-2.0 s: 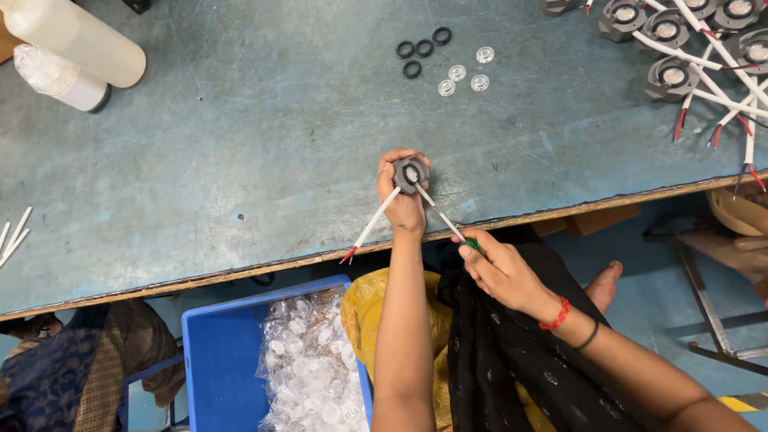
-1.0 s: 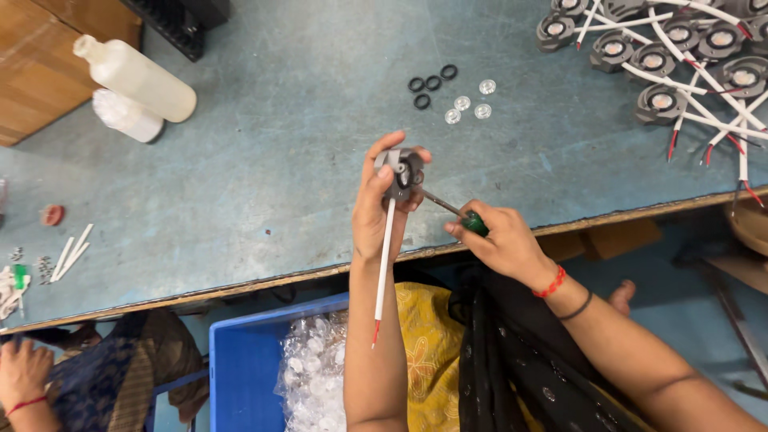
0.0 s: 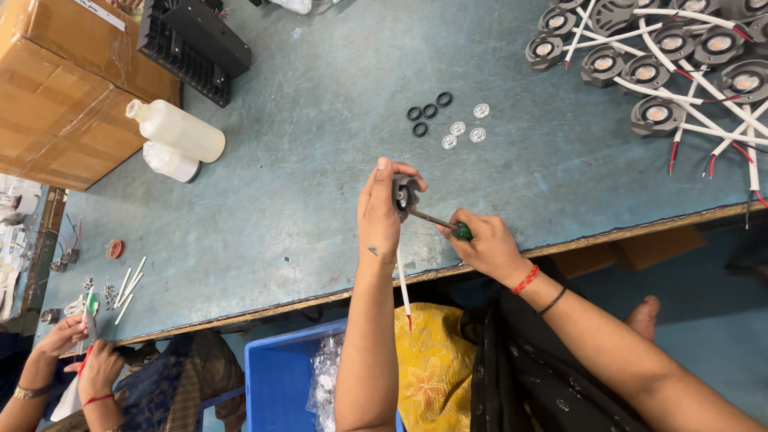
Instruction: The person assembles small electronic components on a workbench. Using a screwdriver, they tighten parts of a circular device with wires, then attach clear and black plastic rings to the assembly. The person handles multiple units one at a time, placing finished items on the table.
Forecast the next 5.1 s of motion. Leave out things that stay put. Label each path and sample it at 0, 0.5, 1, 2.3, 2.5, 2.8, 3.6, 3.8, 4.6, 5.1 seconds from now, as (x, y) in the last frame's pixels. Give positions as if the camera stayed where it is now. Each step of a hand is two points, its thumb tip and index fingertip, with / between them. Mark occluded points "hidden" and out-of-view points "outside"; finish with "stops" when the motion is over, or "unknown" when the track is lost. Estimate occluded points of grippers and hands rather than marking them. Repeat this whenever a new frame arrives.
green-handled screwdriver: (451, 227) (447, 230) (449, 239) (457, 233) (462, 235) (493, 213) (489, 219) (489, 219) (485, 226) (482, 228)
gray LED module with white cable: (403, 197) (415, 198) (421, 207) (436, 200) (424, 217) (400, 227) (404, 247) (406, 247) (407, 214) (409, 218)
left hand: (380, 159)/(413, 172) (395, 168)/(421, 179) (406, 182)/(425, 188) (409, 169)/(434, 183) (388, 178)/(432, 196) (355, 202)/(402, 205) (361, 214)/(405, 229) (362, 215)/(408, 227) (405, 209)/(401, 195) (402, 210)/(403, 197)
right hand: (440, 231)/(455, 229) (439, 233)/(443, 233) (439, 238)/(443, 240) (446, 232)/(448, 230) (448, 229)/(452, 227) (461, 217)/(463, 223) (458, 223)/(459, 228) (457, 224)/(458, 228) (453, 227)/(457, 232) (450, 228)/(454, 232)

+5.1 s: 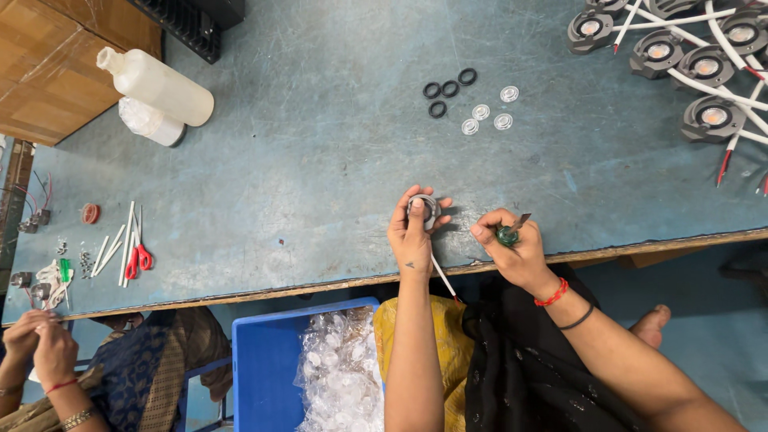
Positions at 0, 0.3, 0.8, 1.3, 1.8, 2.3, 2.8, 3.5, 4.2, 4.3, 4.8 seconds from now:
green-handled screwdriver: (512, 230) (512, 231) (509, 234) (541, 283) (545, 283) (538, 285) (534, 284) (541, 282) (514, 250) (528, 243) (543, 241)
gray LED module with white cable: (422, 210) (425, 212) (421, 201) (537, 157) (650, 96) stops
gray LED module with white cable: (589, 31) (589, 31) (589, 31) (589, 31) (589, 31) (589, 31) (564, 98) (445, 210) (478, 236) stops
left hand: (417, 202)/(419, 186) (404, 202)/(419, 186) (426, 202)/(410, 182) (545, 150)/(534, 140) (639, 146)/(635, 130) (581, 84)/(604, 35) (585, 109)/(578, 74) (428, 194)/(450, 177) (448, 229)/(466, 217) (447, 231)/(469, 216) (424, 235)/(430, 221)
right hand: (475, 228)/(478, 232) (475, 229)/(477, 233) (473, 229)/(476, 232) (502, 260)/(509, 259) (513, 261)/(521, 259) (505, 263)/(518, 262) (503, 266)/(516, 262) (501, 264)/(511, 259) (474, 255)/(479, 222) (479, 254)/(481, 222) (483, 253)/(486, 223)

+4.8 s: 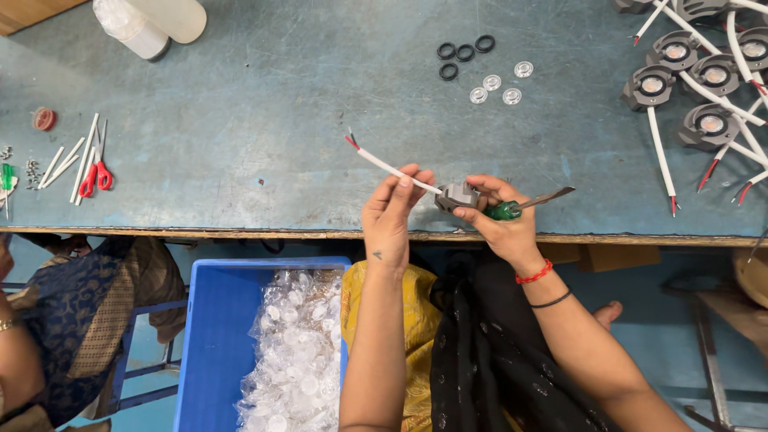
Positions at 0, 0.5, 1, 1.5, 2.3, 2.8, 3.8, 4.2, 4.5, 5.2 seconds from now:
green-handled screwdriver: (520, 206) (517, 205) (516, 206) (514, 206) (529, 204) (550, 219) (542, 223) (539, 225) (538, 224) (540, 213)
gray LED module with white cable: (460, 198) (456, 195) (455, 195) (453, 196) (479, 173) (481, 152) (491, 127) (593, 41) (633, 26) (631, 27)
left hand: (405, 180)/(414, 169) (350, 181)/(350, 161) (356, 182)/(354, 169) (358, 182)/(353, 167) (425, 203)/(425, 192) (487, 220)/(490, 212) (486, 178)/(484, 154) (578, 94)/(583, 65) (600, 74)/(601, 59) (419, 173)/(400, 145)
right hand: (459, 210)/(468, 181) (457, 207)/(466, 179) (456, 208)/(465, 180) (453, 209)/(462, 180) (488, 180)/(499, 168) (516, 185)/(528, 178) (510, 188)/(517, 182) (509, 191)/(514, 185) (509, 189)/(512, 184) (499, 190)/(505, 184)

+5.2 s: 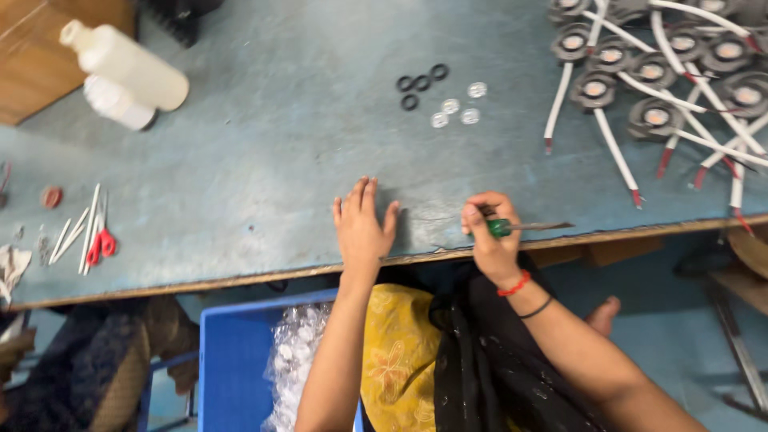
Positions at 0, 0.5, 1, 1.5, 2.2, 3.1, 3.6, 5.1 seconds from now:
green-handled screwdriver: (512, 227) (492, 202) (484, 185) (496, 177) (539, 167) (564, 179) (591, 199) (584, 187)
gray LED module with white cable: (569, 7) (569, 7) (569, 7) (569, 7) (569, 7) (569, 7) (569, 7) (464, 43)
left hand: (395, 204)/(374, 180) (383, 215)/(362, 200) (374, 216)/(357, 201) (373, 216)/(359, 201) (375, 213)/(362, 199) (377, 222)/(363, 208) (494, 186)/(478, 147) (490, 35)/(465, 31)
right hand: (470, 210)/(475, 204) (448, 205)/(453, 194) (485, 208)/(497, 192) (518, 205)/(529, 188) (571, 188)/(576, 176) (613, 182)/(644, 167) (579, 191)/(638, 191) (605, 184)/(650, 180)

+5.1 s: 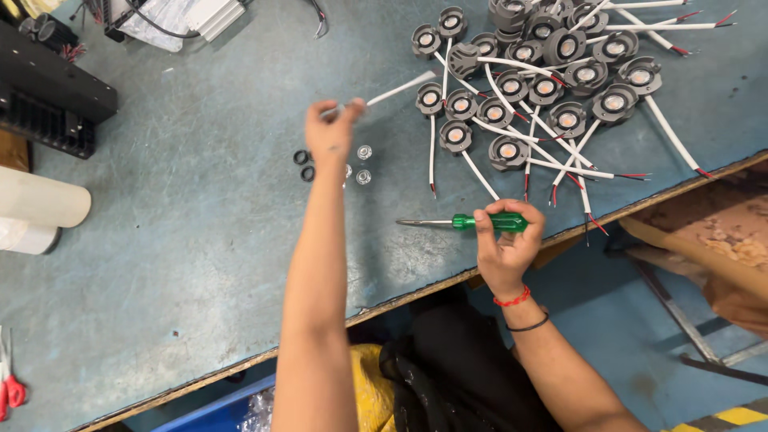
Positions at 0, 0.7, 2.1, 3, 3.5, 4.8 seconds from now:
green-handled screwdriver: (462, 222) (408, 240) (340, 271) (339, 278) (346, 275) (370, 224)
gray LED module with white cable: (336, 114) (276, 271) (281, 267) stops
left hand: (355, 103)/(336, 103) (253, 261)/(268, 245) (255, 253)/(273, 238) (257, 259)/(266, 247) (254, 261)/(268, 245) (247, 263)/(264, 251)
right hand: (478, 215)/(509, 205) (427, 248)/(434, 230) (349, 281)/(337, 263) (349, 290)/(336, 270) (353, 287)/(342, 265) (363, 244)/(370, 242)

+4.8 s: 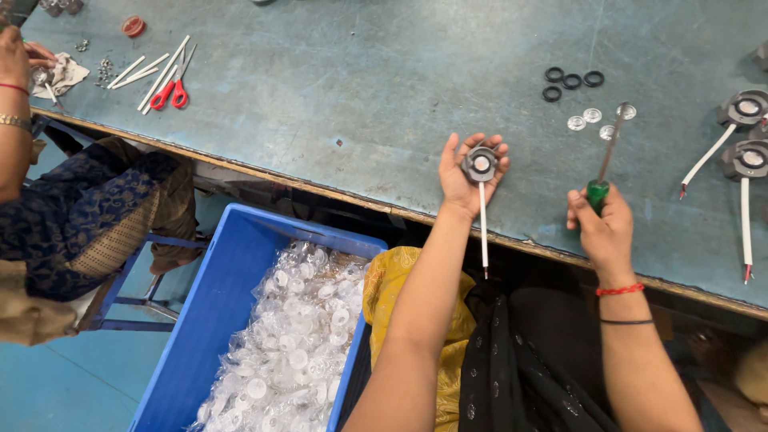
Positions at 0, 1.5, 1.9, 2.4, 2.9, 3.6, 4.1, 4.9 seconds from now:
green-handled screwdriver: (599, 184) (542, 206) (538, 214) (531, 222) (526, 222) (511, 228) (503, 218) (513, 220)
gray LED module with white cable: (481, 163) (528, 148) (538, 165) (540, 178) (553, 194) (564, 196) (556, 186) (572, 184)
left hand: (454, 135)/(480, 137) (527, 104)/(541, 121) (544, 115)/(557, 139) (544, 127)/(554, 159) (563, 146)/(560, 182) (566, 170)/(566, 187) (563, 186)/(556, 176) (582, 173)/(571, 172)
right hand: (575, 196)/(580, 199) (544, 211)/(542, 219) (537, 218)/(534, 220) (533, 226)/(532, 227) (525, 226)/(520, 225) (497, 221)/(511, 240) (494, 215)/(506, 228) (498, 210)/(511, 230)

